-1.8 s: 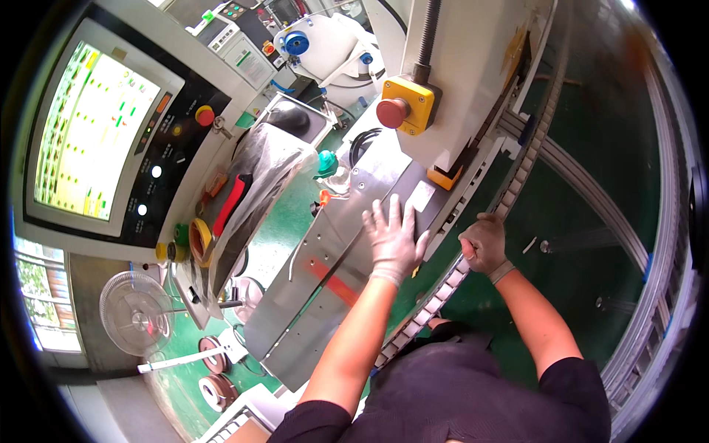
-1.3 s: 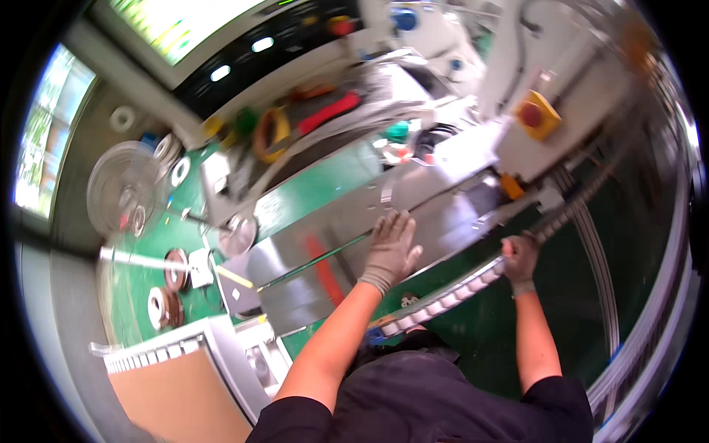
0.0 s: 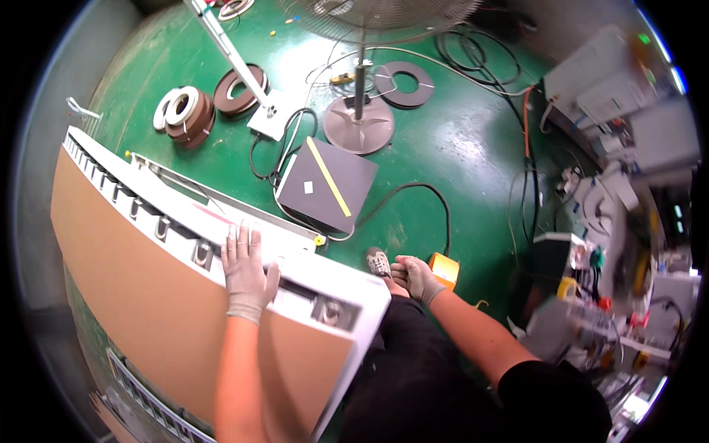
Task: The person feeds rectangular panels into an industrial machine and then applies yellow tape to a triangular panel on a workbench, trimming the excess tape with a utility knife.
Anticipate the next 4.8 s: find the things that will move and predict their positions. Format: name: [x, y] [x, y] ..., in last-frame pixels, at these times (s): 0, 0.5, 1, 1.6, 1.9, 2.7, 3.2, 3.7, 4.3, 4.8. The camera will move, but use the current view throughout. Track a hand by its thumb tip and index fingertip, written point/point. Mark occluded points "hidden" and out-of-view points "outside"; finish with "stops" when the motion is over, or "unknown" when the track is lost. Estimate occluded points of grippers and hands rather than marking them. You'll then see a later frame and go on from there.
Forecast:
dark gray blunt-tipped panel with white label: [309, 195] [309, 195] [306, 189] [322, 167] [349, 190] outside [257, 437] [246, 438] [241, 430] [242, 433]
dark gray triangular panel: [348, 175] [348, 175] [346, 170] [362, 150] [404, 175] [242, 418] [218, 370] [208, 372] [204, 367] [204, 367]
strip of yellow tape: [329, 177] [329, 177] [328, 177] [342, 158] [378, 179] [244, 376] [240, 372] [233, 384] [238, 376] [236, 375]
left hand: [273, 264]/[252, 229] [279, 273]/[267, 272] [281, 266]/[271, 278] [281, 258]/[276, 257] [283, 257]/[276, 254] [200, 371]/[214, 347] [265, 424]/[274, 423] [239, 425]/[226, 423] [244, 398]/[221, 396] [242, 398]/[220, 395]
right hand: [399, 259]/[395, 259] [369, 215]/[369, 218] [355, 211]/[353, 215] [366, 199]/[366, 193] [428, 207]/[423, 207] [466, 373]/[448, 340] [285, 330]/[298, 322] [316, 356]/[305, 342] [306, 347]/[304, 341] [313, 348]/[302, 346]

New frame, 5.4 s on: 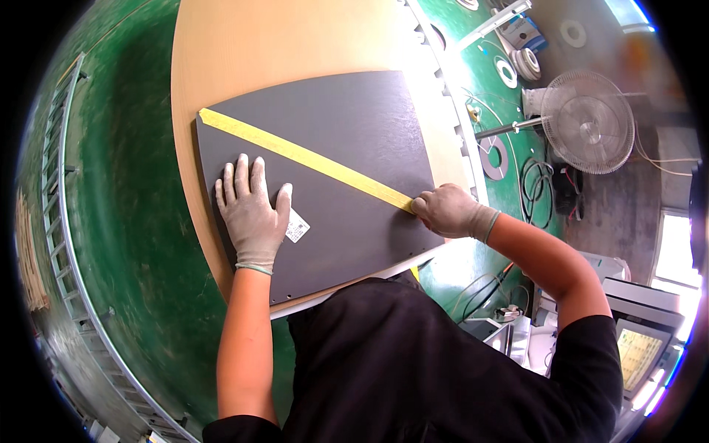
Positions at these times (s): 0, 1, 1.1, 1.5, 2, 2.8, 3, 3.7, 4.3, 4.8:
dark gray blunt-tipped panel with white label: [297, 221] [307, 228] [309, 229] [303, 216] [284, 220] [296, 218] [294, 234] [300, 235] [384, 209] [315, 216]
dark gray triangular panel: [346, 124] [346, 124] [346, 124] [346, 124] [352, 134] [348, 138] [352, 131] [409, 174] stops
strip of yellow tape: [310, 158] [303, 156] [300, 152] [256, 141] hidden [191, 145] [192, 144] [214, 120] [345, 163] [334, 159]
left hand: [282, 187]/[255, 160] [310, 213]/[283, 165] [311, 214]/[284, 162] [248, 149]/[260, 139] unknown
right hand: [424, 220]/[426, 212] [396, 167]/[400, 162] [356, 145]/[360, 138] [308, 143]/[321, 89] [367, 218]/[370, 174] [349, 98]/[361, 71] [375, 95]/[392, 78] [474, 281]/[480, 269] [538, 383]/[539, 381] [542, 375]/[550, 368]

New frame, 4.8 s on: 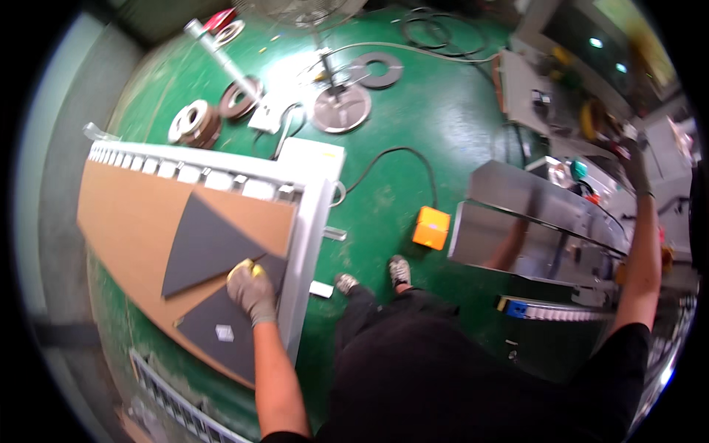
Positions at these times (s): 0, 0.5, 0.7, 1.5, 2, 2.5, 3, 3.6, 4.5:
dark gray blunt-tipped panel with white label: [230, 324] [238, 333] [242, 333] [252, 331] [254, 330] [251, 330] [254, 330] [257, 329] [274, 331]
strip of yellow tape: [246, 267] [270, 286] [279, 290] [241, 296] [242, 295] [241, 298] [242, 299] [241, 299] [227, 304]
red-handled utility knife: [622, 151] [629, 155] [437, 242] [342, 288] [334, 287] [328, 289] [328, 289] [328, 290] [353, 264]
left hand: [256, 269]/[247, 263] [282, 292]/[276, 286] [287, 305]/[281, 293] [251, 311]/[242, 297] [252, 310]/[244, 297] [251, 310]/[242, 299] [251, 313]/[243, 301] [249, 313]/[241, 301] [226, 309]/[223, 300]
right hand: [620, 154]/[618, 137] [630, 164]/[617, 145] [444, 267]/[437, 241] [359, 295]/[359, 281] [358, 294]/[354, 282] [354, 298]/[352, 282] [356, 296]/[358, 287] [361, 298]/[363, 290] [355, 287]/[362, 279]

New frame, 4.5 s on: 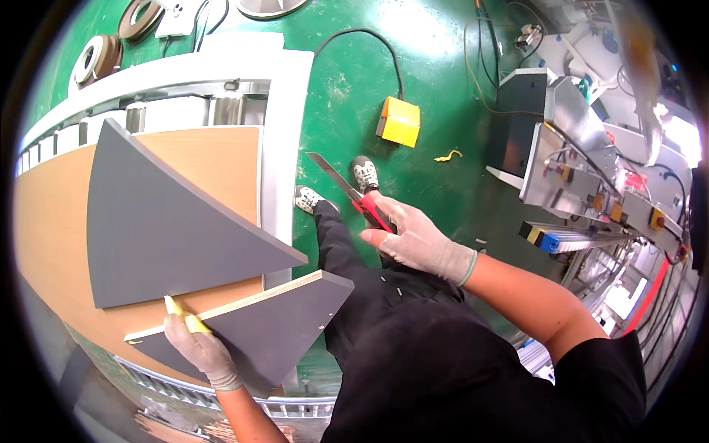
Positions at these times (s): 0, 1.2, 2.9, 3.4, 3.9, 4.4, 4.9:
dark gray blunt-tipped panel with white label: [264, 330] [204, 385] [250, 433] [234, 381] [202, 300] [207, 382] outside
strip of yellow tape: [183, 313] [257, 360] hidden hidden hidden hidden hidden
red-handled utility knife: [363, 204] [154, 280] stops
left hand: [186, 325]/[174, 307] [247, 356]/[250, 338] [279, 427]/[250, 416] [274, 365]/[243, 376] [263, 273]/[217, 261] [242, 414]/[230, 410] outside
right hand: [368, 238]/[372, 221] [261, 364]/[242, 356] unknown

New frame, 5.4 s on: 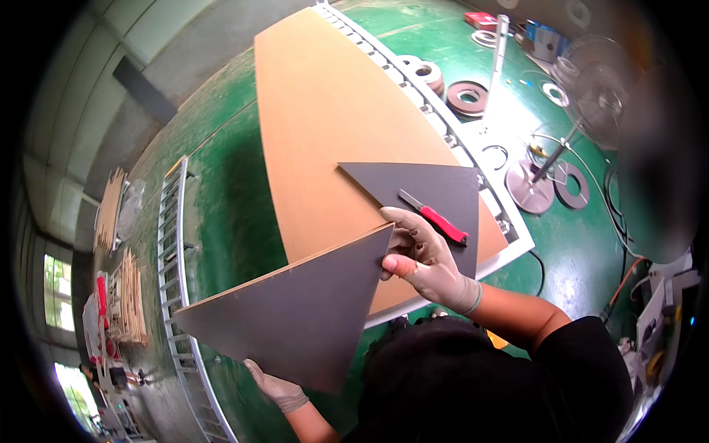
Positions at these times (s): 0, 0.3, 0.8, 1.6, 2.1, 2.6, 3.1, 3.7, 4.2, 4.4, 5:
dark gray blunt-tipped panel with white label: [305, 310] [323, 307] [327, 305] [337, 275] [267, 281] [267, 281] [267, 281] [267, 281] [267, 281] [267, 281] [351, 262]
dark gray triangular panel: [430, 202] [430, 202] [430, 202] [437, 213] [403, 200] [252, 307] [196, 377] [181, 347] [187, 323] [185, 292] [224, 238]
red-handled utility knife: [435, 219] [431, 215] [451, 185] [393, 140] stops
left hand: [243, 363]/[251, 337] [255, 334]/[271, 316] [268, 302]/[288, 297] [292, 271]/[280, 282] [297, 222]/[344, 204] [187, 338]/[194, 312] [182, 411]/[176, 395] [168, 360]/[166, 352] [187, 328]/[198, 319] [187, 300]/[204, 292] [199, 232]/[219, 227]
right hand: [388, 263]/[382, 215] [441, 241]/[447, 210] [468, 202]/[472, 191] [483, 268]/[502, 273] [456, 289]/[460, 270] [331, 235]/[321, 212] [215, 303]/[193, 291] [223, 306]/[211, 292] [199, 324]/[204, 319] [199, 318]/[211, 319] [319, 308]/[348, 301]

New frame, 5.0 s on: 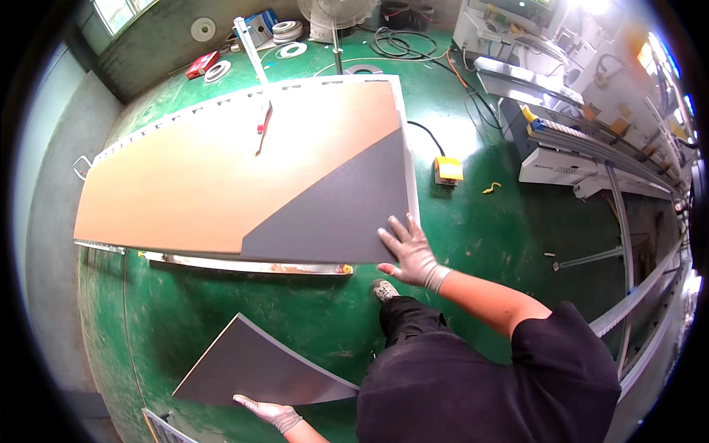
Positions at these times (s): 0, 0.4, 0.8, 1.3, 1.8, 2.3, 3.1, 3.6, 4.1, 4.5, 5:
dark gray blunt-tipped panel with white label: [346, 210] [311, 189] [311, 189] [311, 193] [311, 192] [314, 188] [317, 181] [300, 159] [300, 159] [300, 159] [316, 162]
dark gray triangular panel: [253, 368] [255, 274] [379, 233] [391, 229] [386, 231] [381, 228] [379, 229] [420, 236] [389, 166] [401, 202] [402, 189]
left hand: [231, 399]/[236, 373] [209, 286]/[218, 275] [371, 196]/[351, 204] [339, 174]/[324, 155] [330, 172]/[318, 144] [325, 173]/[315, 144] [325, 170]/[314, 142] [312, 216]/[327, 190] [333, 210]/[355, 210] [365, 240]/[384, 245] [345, 246]/[324, 219]
right hand: [382, 266]/[384, 228] [343, 218]/[343, 204] [409, 225]/[409, 230] [418, 222]/[422, 231] [415, 219]/[419, 226] [406, 231]/[425, 227] [404, 234]/[422, 227] [463, 205]/[456, 213] [445, 149]/[461, 109] [430, 174]/[449, 186] [424, 160]/[443, 169]

